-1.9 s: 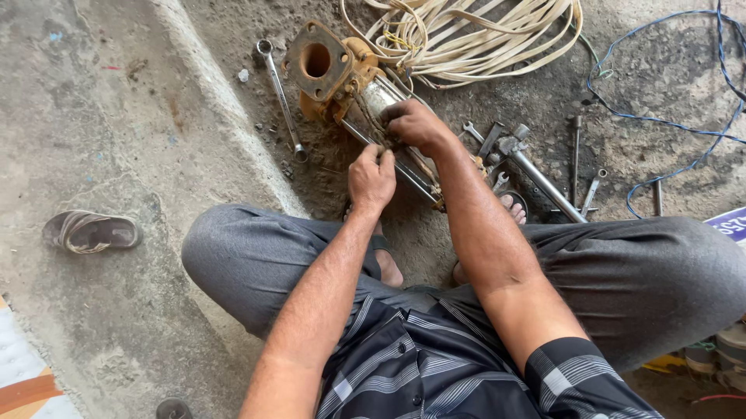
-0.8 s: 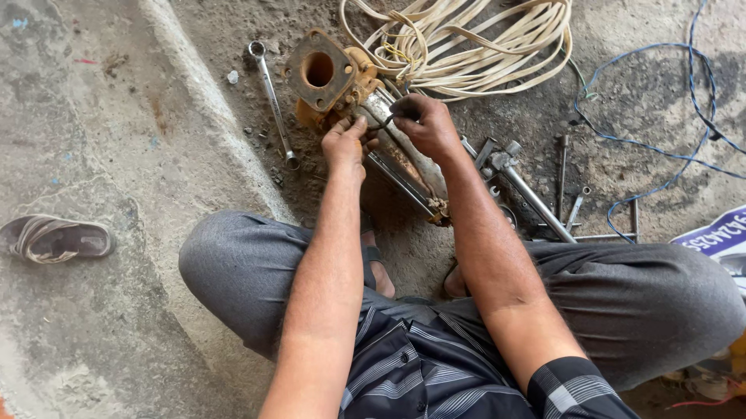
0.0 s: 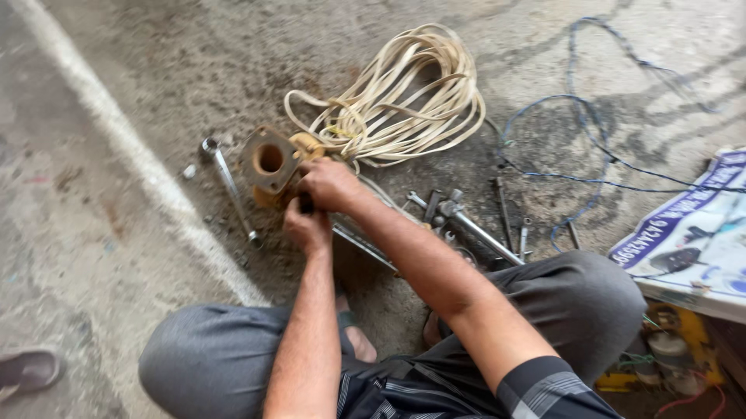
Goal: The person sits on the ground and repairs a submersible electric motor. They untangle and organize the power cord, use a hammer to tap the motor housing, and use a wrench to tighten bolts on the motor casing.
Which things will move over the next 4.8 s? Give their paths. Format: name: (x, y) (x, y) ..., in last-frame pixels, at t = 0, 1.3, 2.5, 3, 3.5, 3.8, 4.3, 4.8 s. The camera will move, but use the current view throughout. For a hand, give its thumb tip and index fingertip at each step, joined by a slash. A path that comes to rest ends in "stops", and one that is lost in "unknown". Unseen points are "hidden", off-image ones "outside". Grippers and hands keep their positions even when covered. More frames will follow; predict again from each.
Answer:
left hand: (316, 193)/(307, 194) (305, 181)/(313, 180) (308, 179)/(311, 179) (320, 175)/(314, 175) (322, 177)/(317, 180) (325, 175)/(326, 179) (321, 191)/(319, 177) (335, 200)/(331, 185)
right hand: (307, 196)/(302, 193) (312, 199)/(313, 180) (312, 195)/(334, 195) (318, 209)/(334, 198) (327, 198)/(334, 202) (325, 201)/(335, 208) (322, 212)/(335, 205) (327, 216)/(341, 208)

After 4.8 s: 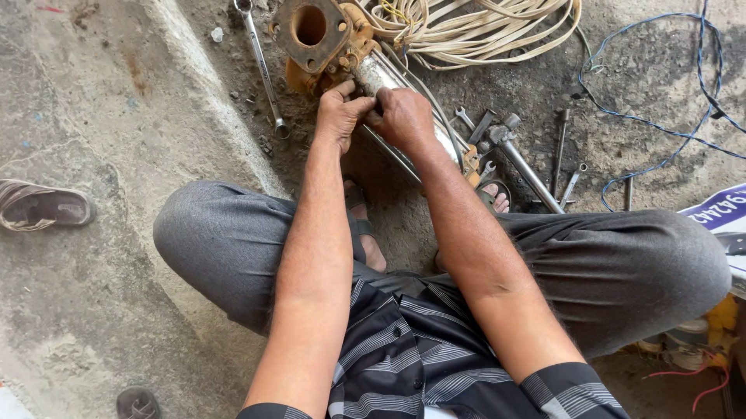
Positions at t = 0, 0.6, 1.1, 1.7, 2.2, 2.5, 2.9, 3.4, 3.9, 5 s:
submersible pump motor with rusty orange flange: (373, 77) (373, 77) (373, 77) (373, 77) (373, 77) (373, 77) (384, 94) (392, 102) (378, 96) (372, 94)
open-ended spanner: (466, 120) (466, 120) (466, 120) (466, 120) (466, 120) (466, 120) (466, 120) (466, 120) (471, 126) (532, 151)
left hand: (377, 94)/(375, 75) (374, 82)/(351, 72) (364, 70)/(347, 75) (355, 58)/(342, 68) (366, 16)/(354, 30) outside (308, 21)/outside (347, 75)/(343, 34) (313, 56)/(302, 20) (314, 28)/outside
right hand: (363, 111)/(381, 105) (363, 107)/(380, 103) (376, 115)/(383, 111) (377, 138)/(388, 131) unknown

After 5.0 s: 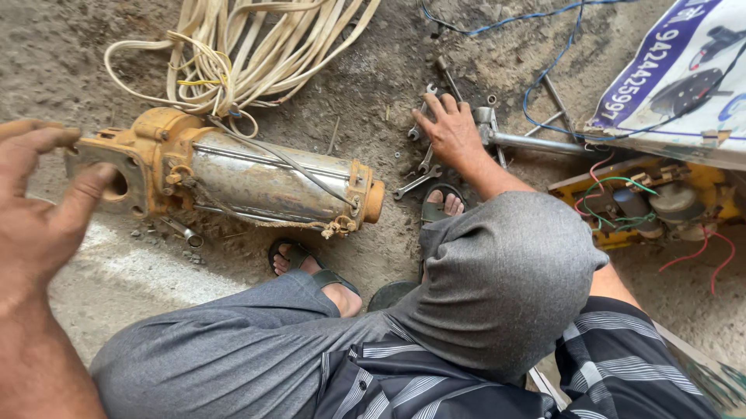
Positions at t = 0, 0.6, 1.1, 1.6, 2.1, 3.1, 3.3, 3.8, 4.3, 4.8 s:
steel-handled hammer: (539, 144) (539, 144) (539, 144) (539, 144) (539, 144) (539, 144) (539, 144) (539, 144) (539, 144) (521, 143)
open-ended spanner: (422, 114) (435, 114) (450, 114) (377, 146) (365, 149) (358, 147) (357, 145) (376, 132) (385, 170) (364, 162)
open-ended spanner: (427, 157) (432, 157) (432, 157) (429, 161) (434, 162) (423, 176) (432, 151) (384, 114) (386, 174) (354, 168)
open-ended spanner: (417, 183) (417, 183) (417, 183) (417, 183) (417, 183) (410, 186) (426, 159) (371, 126) (389, 177) (366, 170)
left hand: (109, 180)/(74, 157) (216, 226)/(195, 184) (415, 189)/(400, 137) (379, 154)/(388, 153) (374, 150)/(378, 141) (363, 140)/(373, 132) (367, 140)/(375, 131) (397, 136)/(397, 136) (382, 160)/(391, 159) (357, 162)/(368, 148)
right hand: (436, 132)/(418, 112) (428, 128)/(431, 126) (451, 122)/(456, 114) (447, 153)/(441, 147) (433, 156)/(434, 153) (420, 183)/(418, 175) (424, 156)/(428, 149) (397, 139)/(388, 114) (418, 190)/(399, 147) (504, 135)/(507, 126)

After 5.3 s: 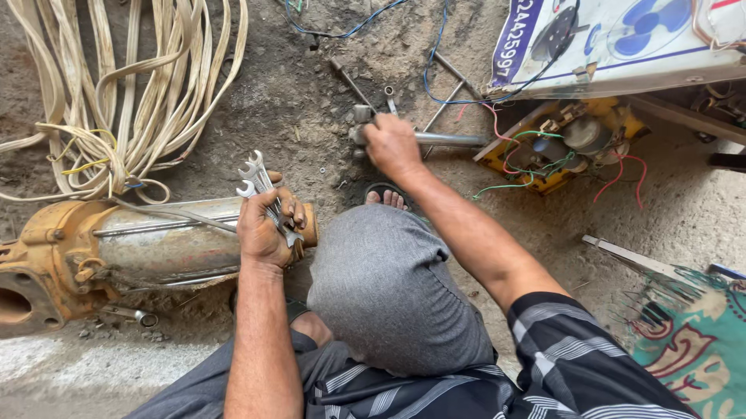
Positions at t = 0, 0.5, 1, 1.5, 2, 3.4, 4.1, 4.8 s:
steel-handled hammer: (425, 139) (413, 139) (357, 176) (364, 173) stops
open-ended spanner: (272, 196) (274, 198) (269, 193) (275, 191) (279, 183) (281, 176) (301, 157) (543, 198)
open-ended spanner: (268, 200) (270, 203) (265, 198) (272, 195) (275, 187) (279, 179) (421, 191) (541, 202)
open-ended spanner: (266, 211) (268, 212) (263, 207) (271, 201) (273, 191) (277, 184) (422, 198) (542, 208)
small ring spanner: (393, 109) (393, 109) (393, 109) (395, 126) (378, 93) (430, 177) (317, 137) (589, 187)
dark socket wrench: (354, 87) (354, 87) (354, 87) (354, 87) (375, 93) (424, 168) (303, 127) (563, 181)
T-handle socket wrench: (463, 81) (463, 81) (463, 81) (463, 81) (463, 81) (415, 144) (287, 125) (584, 130)
left hand: (270, 192)/(276, 176) (271, 190)/(276, 177) (272, 189)/(277, 175) (272, 181)/(278, 171) (270, 176)/(278, 162) (277, 176)/(283, 156) (262, 186)/(317, 146) (306, 204)/(327, 190)
right hand: (374, 135)/(373, 132) (429, 148)/(421, 128) (362, 166)/(373, 157) (380, 119)/(387, 104) (385, 108)/(395, 95) (426, 194)/(422, 191) (319, 173)/(315, 152) (540, 180)/(540, 185)

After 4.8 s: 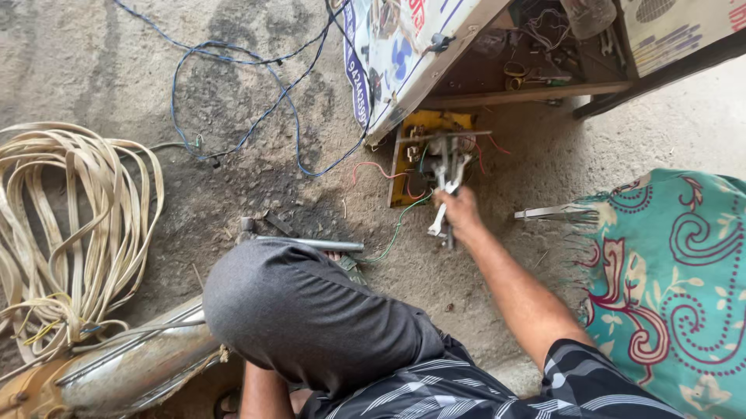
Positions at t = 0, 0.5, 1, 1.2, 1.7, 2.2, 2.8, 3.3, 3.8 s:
steel-handled hammer: (303, 244) (303, 244) (303, 244) (303, 244) (304, 241) (293, 237) (274, 237) stops
open-ended spanner: (444, 200) (488, 157) hidden hidden hidden hidden hidden hidden hidden
small ring spanner: (457, 175) (518, 135) hidden hidden hidden hidden hidden hidden hidden
dark socket wrench: (448, 180) (502, 140) hidden hidden hidden hidden hidden hidden hidden
T-handle socket wrench: (445, 140) (478, 180) hidden hidden hidden hidden hidden hidden hidden
left hand: (248, 286)/(271, 271) (253, 287)/(268, 277) (265, 288)/(273, 280) (263, 291)/(270, 283) (194, 287)/(193, 276) outside outside unknown
right hand: (433, 188)/(437, 191) (493, 129)/(493, 129) (506, 55)/(515, 53) (474, 116)/(479, 114) (344, 247)/(348, 233) (319, 242)/(322, 231) (269, 229)/(279, 215) (407, 160)/(415, 173) (404, 130)/(413, 107)

